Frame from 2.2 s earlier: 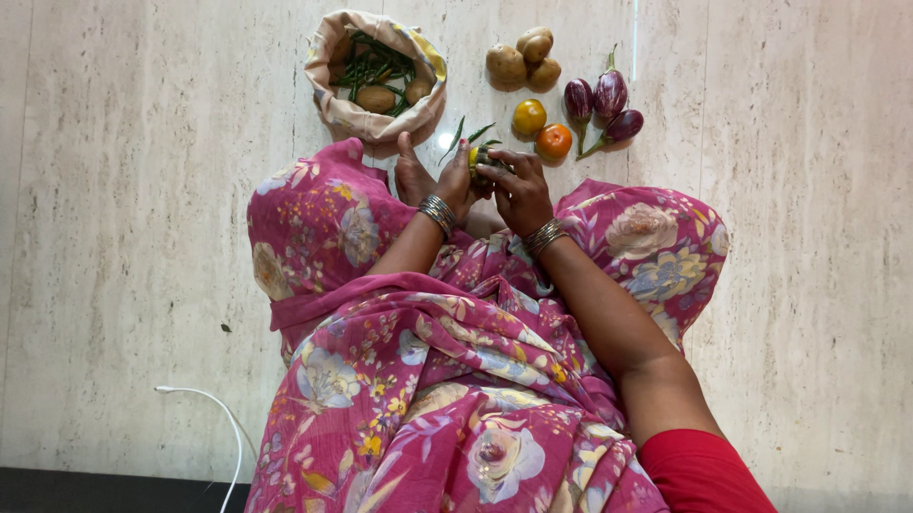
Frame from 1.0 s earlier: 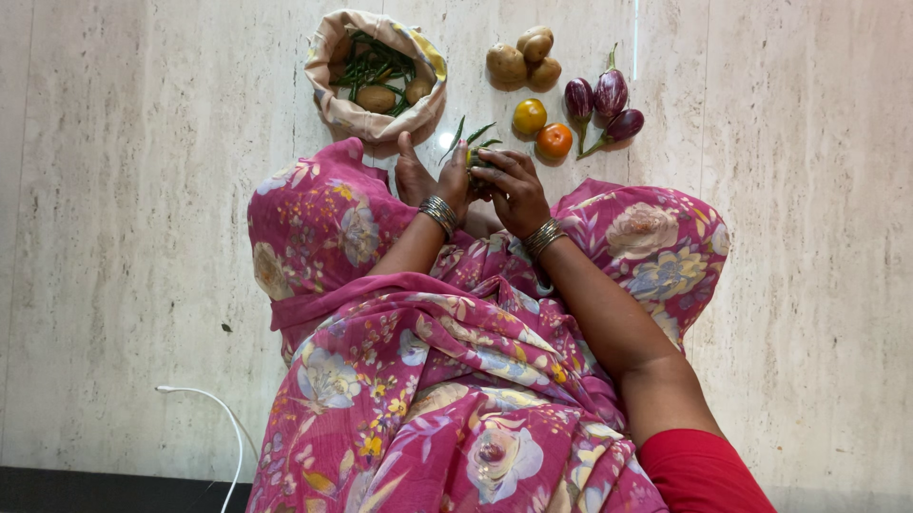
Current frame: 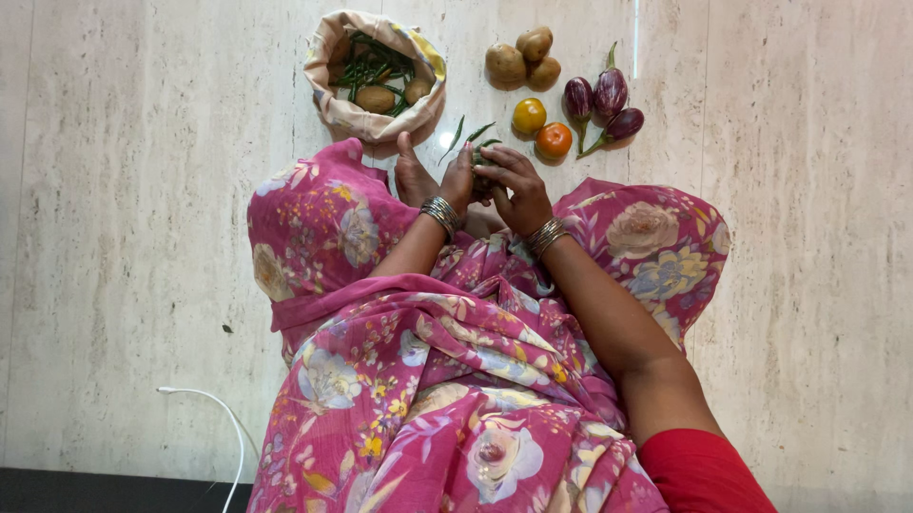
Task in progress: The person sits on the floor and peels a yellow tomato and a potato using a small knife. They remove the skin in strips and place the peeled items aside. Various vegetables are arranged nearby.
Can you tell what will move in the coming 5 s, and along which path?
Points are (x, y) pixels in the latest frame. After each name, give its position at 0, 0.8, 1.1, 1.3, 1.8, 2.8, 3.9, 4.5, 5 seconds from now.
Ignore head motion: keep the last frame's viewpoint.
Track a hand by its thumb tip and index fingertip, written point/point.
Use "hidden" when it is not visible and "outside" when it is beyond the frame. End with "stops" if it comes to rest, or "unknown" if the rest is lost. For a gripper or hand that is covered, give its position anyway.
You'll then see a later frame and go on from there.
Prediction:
small grey-green cloth: (482, 167) (502, 165) (483, 168) (482, 171) (503, 164) (496, 159) (505, 158) (489, 159) (488, 164)
right hand: (495, 183)/(479, 169) (511, 166)/(499, 157) (500, 182)/(482, 171) (495, 185)/(478, 179) (512, 165)/(501, 155) (510, 166)/(499, 160) (511, 162)/(509, 150) (509, 172)/(487, 160) (492, 171)/(488, 159)

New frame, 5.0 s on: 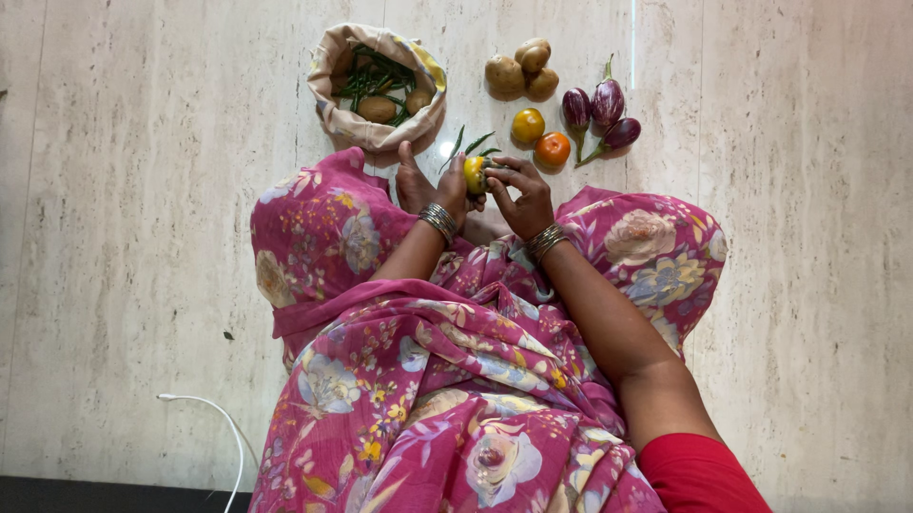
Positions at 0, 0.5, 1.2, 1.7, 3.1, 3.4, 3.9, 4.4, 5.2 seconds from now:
left hand: (461, 152)/(482, 168) (475, 158)/(492, 176) (457, 151)/(479, 168) (475, 154)/(491, 173) (480, 158)/(494, 170) (470, 152)/(484, 169) (454, 146)/(477, 164) (473, 153)/(487, 169) (448, 147)/(473, 167)
right hand: (492, 180)/(488, 168) (500, 173)/(498, 162) (492, 184)/(481, 173) (510, 167)/(500, 161) (499, 174)/(495, 161) (490, 192)/(475, 173) (490, 181)/(482, 169) (495, 172)/(491, 161) (487, 184)/(479, 176)

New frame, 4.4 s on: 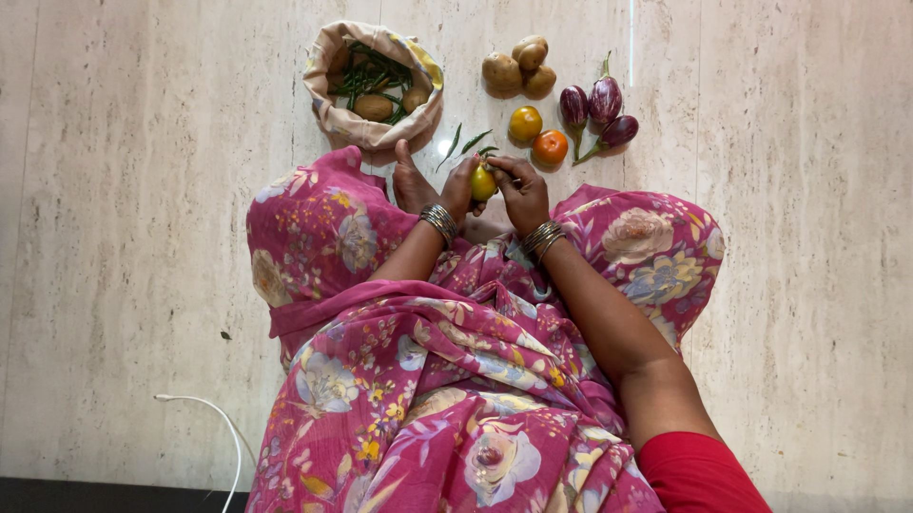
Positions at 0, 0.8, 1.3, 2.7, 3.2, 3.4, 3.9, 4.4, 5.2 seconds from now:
yellow tomato: (484, 182) (466, 169) (481, 182) (473, 178) (464, 167) (468, 170) (478, 179) (462, 167) (478, 178)
small grey-green cloth: (489, 167) (479, 173) (485, 165) (476, 174) (477, 176) (487, 168) (483, 169) (472, 178) (491, 167)
left hand: (473, 153)/(487, 169) (448, 146)/(473, 167) (470, 154)/(491, 175) (461, 150)/(480, 173) (445, 144)/(472, 167) (451, 146)/(481, 168) (463, 149)/(485, 174) (443, 144)/(470, 165) (465, 147)/(486, 171)
right hand: (496, 172)/(491, 161) (488, 185)/(479, 176) (497, 172)/(490, 163) (490, 187)/(477, 173) (487, 187)/(478, 182) (494, 180)/(489, 173) (492, 178)/(490, 160) (485, 189)/(472, 180) (498, 173)/(496, 165)

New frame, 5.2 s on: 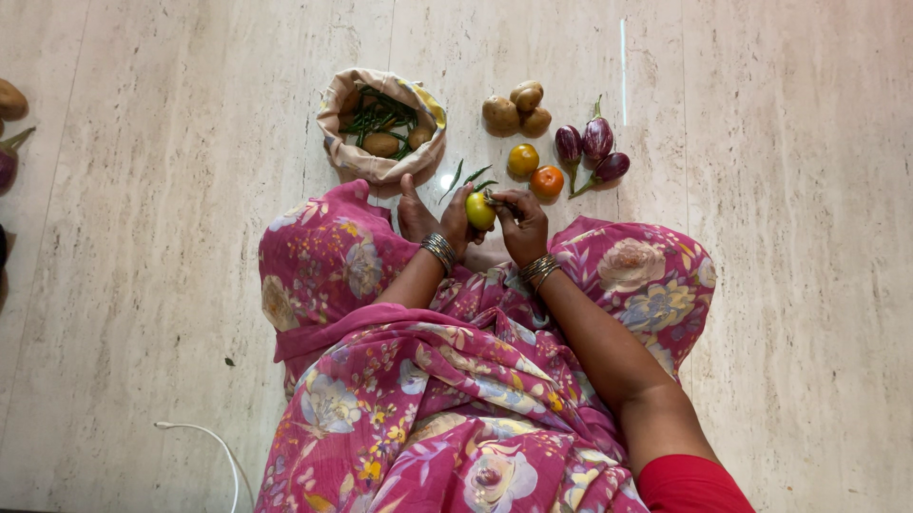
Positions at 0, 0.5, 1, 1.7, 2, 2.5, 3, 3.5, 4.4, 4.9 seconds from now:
small grey-green cloth: (492, 200) (469, 215) (488, 202) (485, 204) (475, 213) (497, 204) (474, 214) (498, 207) (484, 218) (497, 210)
right hand: (498, 205)/(496, 197) (481, 224)/(470, 212) (494, 209)/(491, 199) (493, 210)/(489, 199) (486, 216)/(478, 204) (497, 207)/(494, 196) (483, 222)/(475, 210) (503, 208)/(497, 200) (494, 218)/(485, 214) (503, 210)/(498, 205)

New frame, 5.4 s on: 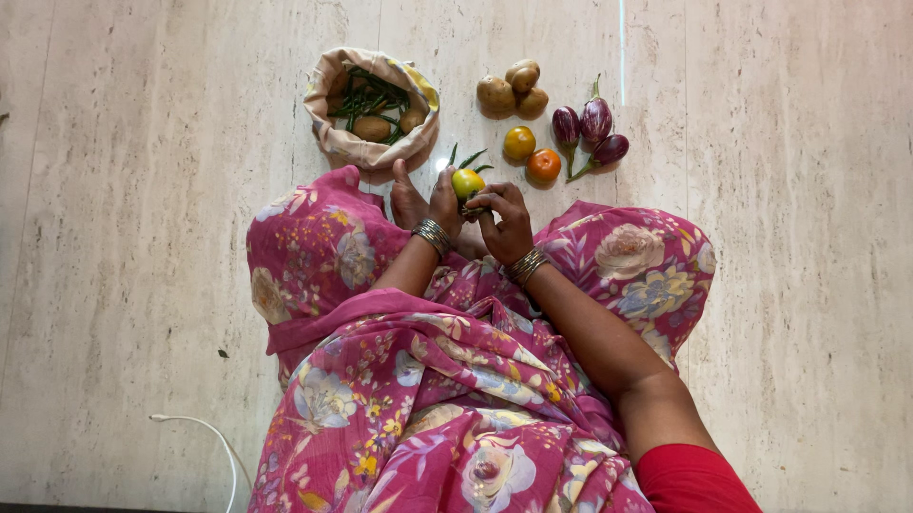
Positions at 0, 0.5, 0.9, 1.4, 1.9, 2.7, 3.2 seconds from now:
yellow tomato: (468, 185) (485, 201) (477, 196) (509, 178) (511, 177) (530, 185) (530, 185)
small grey-green cloth: (472, 209) (502, 190) (496, 198) (512, 167) (511, 170) (572, 148) (568, 146)
left hand: (448, 165)/(468, 178) (473, 174)/(488, 187) (462, 174)/(480, 175) (495, 199)/(496, 202) (543, 231)/(542, 235) (588, 217)/(582, 230) (585, 220)/(580, 221)
right hand: (483, 210)/(474, 203) (508, 192)/(496, 182) (471, 221)/(476, 181) (506, 195)/(512, 162) (521, 179)/(510, 162) (564, 153)/(566, 131) (566, 154)/(563, 130)

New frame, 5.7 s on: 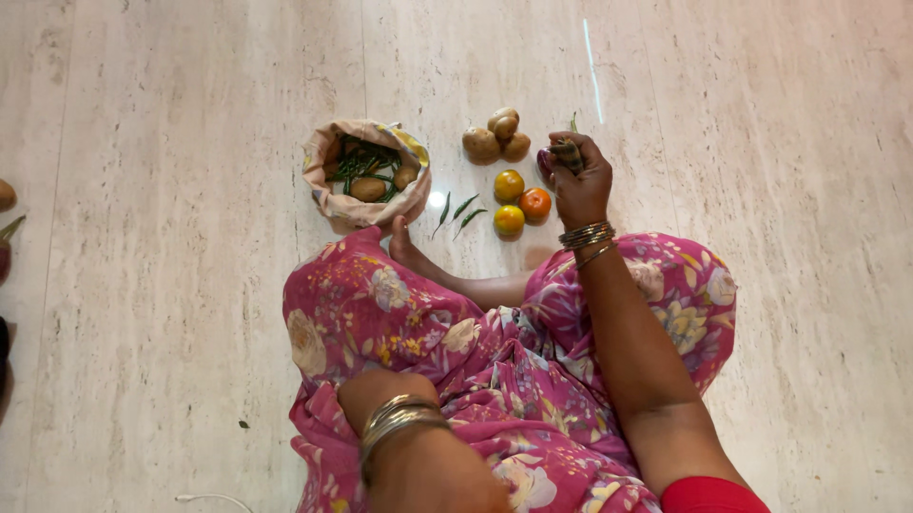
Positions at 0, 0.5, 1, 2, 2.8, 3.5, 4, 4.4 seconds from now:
small grey-green cloth: (566, 154) (557, 156) (562, 157) (577, 143) (493, 178) (458, 195) (445, 201) (436, 220)
brown potato: (367, 188) (367, 188) (367, 188) hidden (475, 213) (444, 210) (441, 217) (440, 203)
left hand: outside outside (527, 217)/(504, 231) (357, 119)/(348, 117) (460, 188)/(479, 183) (428, 187)/(447, 184) (424, 193)/(443, 189) (417, 187)/(431, 180)
right hand: (550, 155)/(554, 138) (542, 158)/(542, 142) (548, 156)/(549, 144) (556, 148)/(568, 131) (503, 179)/(490, 164) (466, 202)/(451, 188) (462, 215)/(448, 202) (455, 230)/(444, 218)

